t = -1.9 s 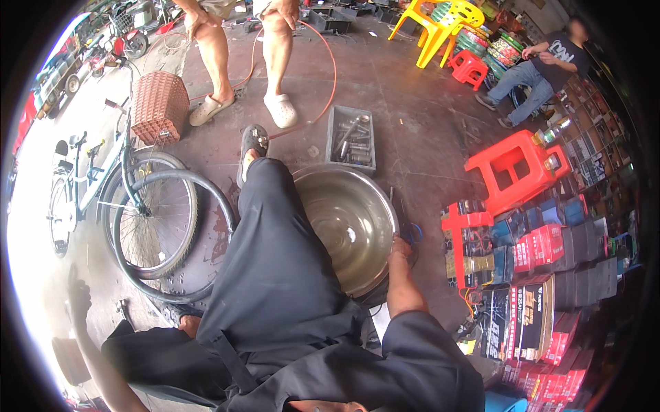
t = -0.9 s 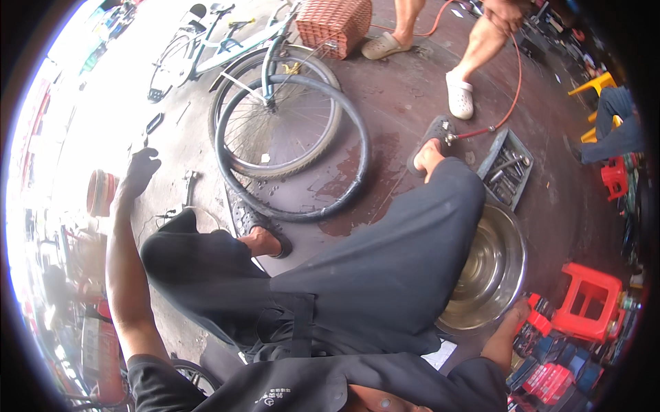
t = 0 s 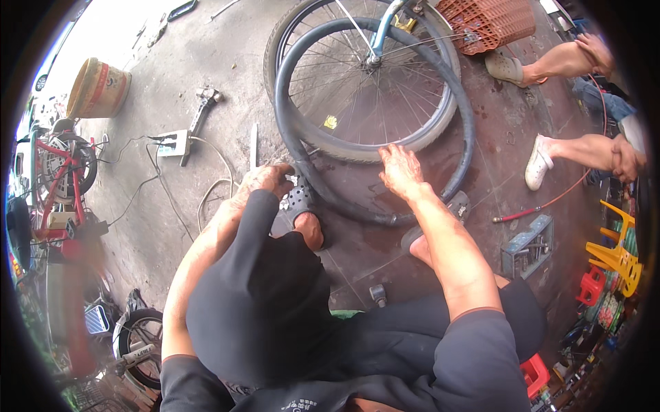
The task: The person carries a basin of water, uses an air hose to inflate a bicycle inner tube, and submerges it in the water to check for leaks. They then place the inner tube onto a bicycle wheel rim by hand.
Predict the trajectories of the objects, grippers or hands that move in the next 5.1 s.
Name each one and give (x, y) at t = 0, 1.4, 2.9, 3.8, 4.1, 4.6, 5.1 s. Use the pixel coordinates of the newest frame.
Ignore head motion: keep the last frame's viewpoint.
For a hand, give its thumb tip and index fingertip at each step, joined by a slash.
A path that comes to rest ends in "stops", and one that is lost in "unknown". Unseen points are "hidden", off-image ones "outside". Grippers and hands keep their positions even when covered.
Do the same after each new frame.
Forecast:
left hand: (288, 184)/(290, 173) (339, 159)/(341, 152) (325, 156)/(328, 155) (327, 162)/(331, 153) (327, 161)/(326, 155) (323, 161)/(318, 153) (331, 161)/(329, 160)
right hand: (384, 171)/(384, 151) (359, 168)/(361, 157) (382, 170)/(379, 158) (377, 167)/(379, 157) (380, 169)/(380, 159) (357, 167)/(361, 157) (377, 169)/(375, 161)

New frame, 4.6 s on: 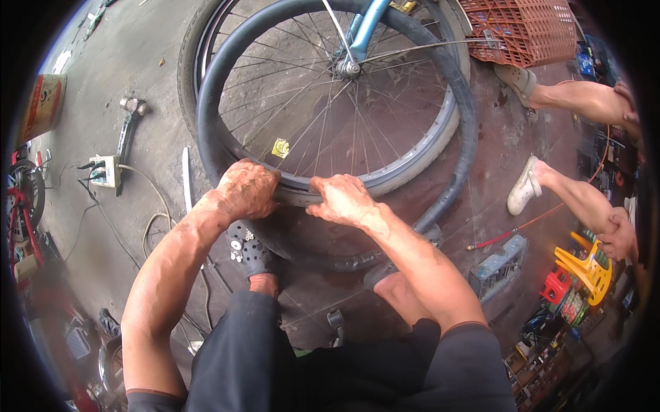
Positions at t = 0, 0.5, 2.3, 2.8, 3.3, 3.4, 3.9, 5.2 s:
left hand: (272, 202)/(266, 188) (283, 199)/(281, 195) (266, 204)/(264, 194) (293, 208)/(293, 203) (268, 198)/(269, 192) (269, 199)/(269, 194) (275, 201)/(274, 189) (278, 197)/(278, 191)
right hand: (315, 208)/(321, 192) (341, 207)/(339, 196) (333, 215)/(332, 195) (341, 207)/(336, 196) (362, 209)/(356, 190) (380, 203)/(372, 186) (291, 205)/(294, 191) (386, 199)/(382, 185)

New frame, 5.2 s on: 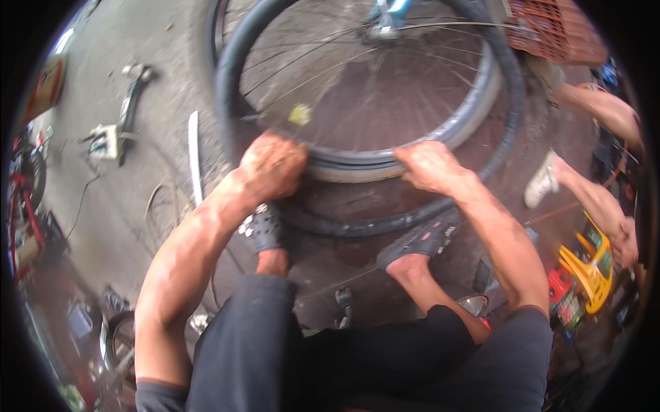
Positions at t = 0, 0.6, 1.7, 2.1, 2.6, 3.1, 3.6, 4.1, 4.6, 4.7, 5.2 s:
bicycle front wheel with tire: (361, 51) (362, 60) (366, 48) (366, 47) (367, 45) stops
left hand: (298, 165)/(298, 158) (289, 168)/(288, 153) (289, 165)/(293, 154) (285, 164)/(286, 151) (300, 170)/(303, 159) (288, 169)/(291, 153) (293, 169)/(295, 154) (292, 170)/(292, 157) (298, 175)/(300, 160) stops
right hand: (412, 177)/(409, 163) (349, 183)/(351, 160) (389, 185)/(389, 167) (320, 181)/(326, 159) (336, 183)/(340, 163) (392, 185)/(396, 164) (306, 173)/(311, 152) (402, 182)/(409, 168) (310, 174)/(316, 156) (322, 181)/(328, 161) (396, 185)/(400, 171)

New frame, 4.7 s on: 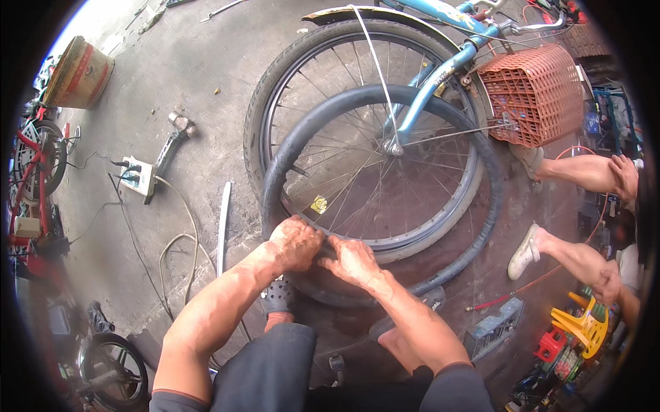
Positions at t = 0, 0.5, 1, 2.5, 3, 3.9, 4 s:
left hand: (307, 254)/(309, 242) (309, 254)/(312, 242) (316, 257)/(319, 245) (319, 259)/(320, 246) (319, 256)/(320, 246) (310, 247)/(309, 240) (308, 246)/(308, 239)
right hand: (327, 261)/(333, 245) (388, 266)/(392, 255) (327, 253)/(329, 241) (380, 266)/(384, 255) (350, 262)/(350, 245) (333, 263)/(339, 248) (341, 265)/(346, 249)

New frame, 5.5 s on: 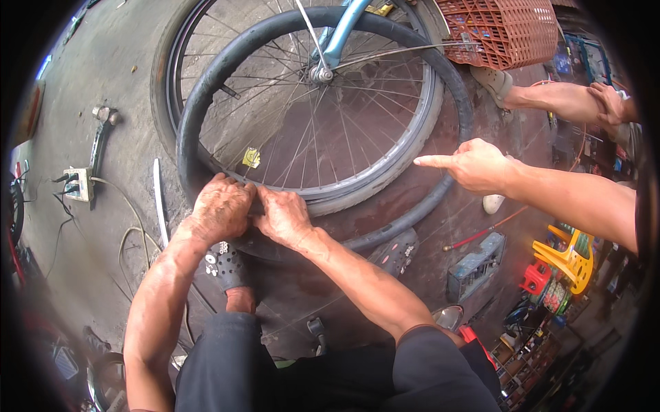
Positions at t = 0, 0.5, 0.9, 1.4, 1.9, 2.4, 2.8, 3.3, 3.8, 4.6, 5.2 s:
bicycle front wheel with tire: (305, 84) (299, 87) (300, 85) (300, 79) (304, 86) (296, 88) (304, 68) (312, 93) stops
left hand: (247, 215)/(248, 201) (237, 207)/(240, 197) (267, 217)/(268, 203) (265, 213)/(265, 202) (261, 212)/(263, 203) (256, 224)/(265, 209) (256, 209)/(256, 189) unknown
right hand: (258, 214)/(264, 197) (342, 215)/(341, 195) (280, 218)/(285, 199) (281, 220)/(282, 196) (379, 200)/(375, 183) (325, 221)/(328, 201) (307, 170)/(296, 165) (508, 222)/(442, 149) (524, 256)/(481, 179) (525, 249)/(500, 197) (465, 214)/(439, 209)

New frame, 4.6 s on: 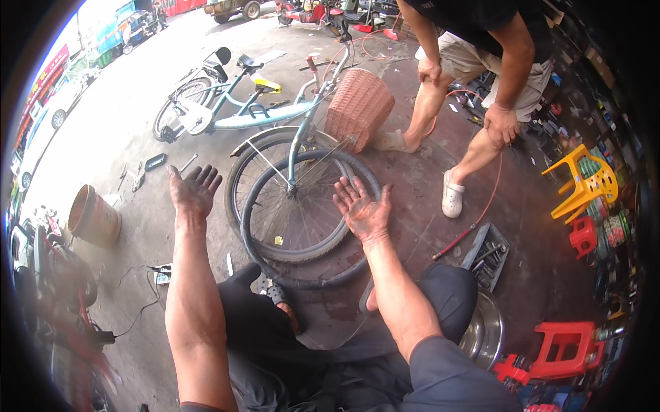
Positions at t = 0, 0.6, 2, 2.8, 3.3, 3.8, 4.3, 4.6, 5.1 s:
black bicycle inner tube: (311, 219) (311, 219) (311, 219) (311, 219) (311, 219) (311, 219) (311, 219) (299, 200) (284, 192)
left hand: (169, 169)/(202, 168) (170, 168)/(197, 164) (180, 151)/(201, 156) (182, 151)/(201, 157) (184, 149)/(204, 155) (186, 149)/(204, 155) (184, 151)/(202, 156) (185, 149)/(201, 153) (207, 190)/(207, 196)
right hand: (391, 184)/(352, 178) (376, 205)/(359, 211) (346, 279)/(347, 285) (339, 282)/(344, 285) (341, 282)/(345, 285) (338, 286)/(344, 289) (336, 285)/(341, 287) (333, 230)/(341, 228) (361, 234)/(369, 232)

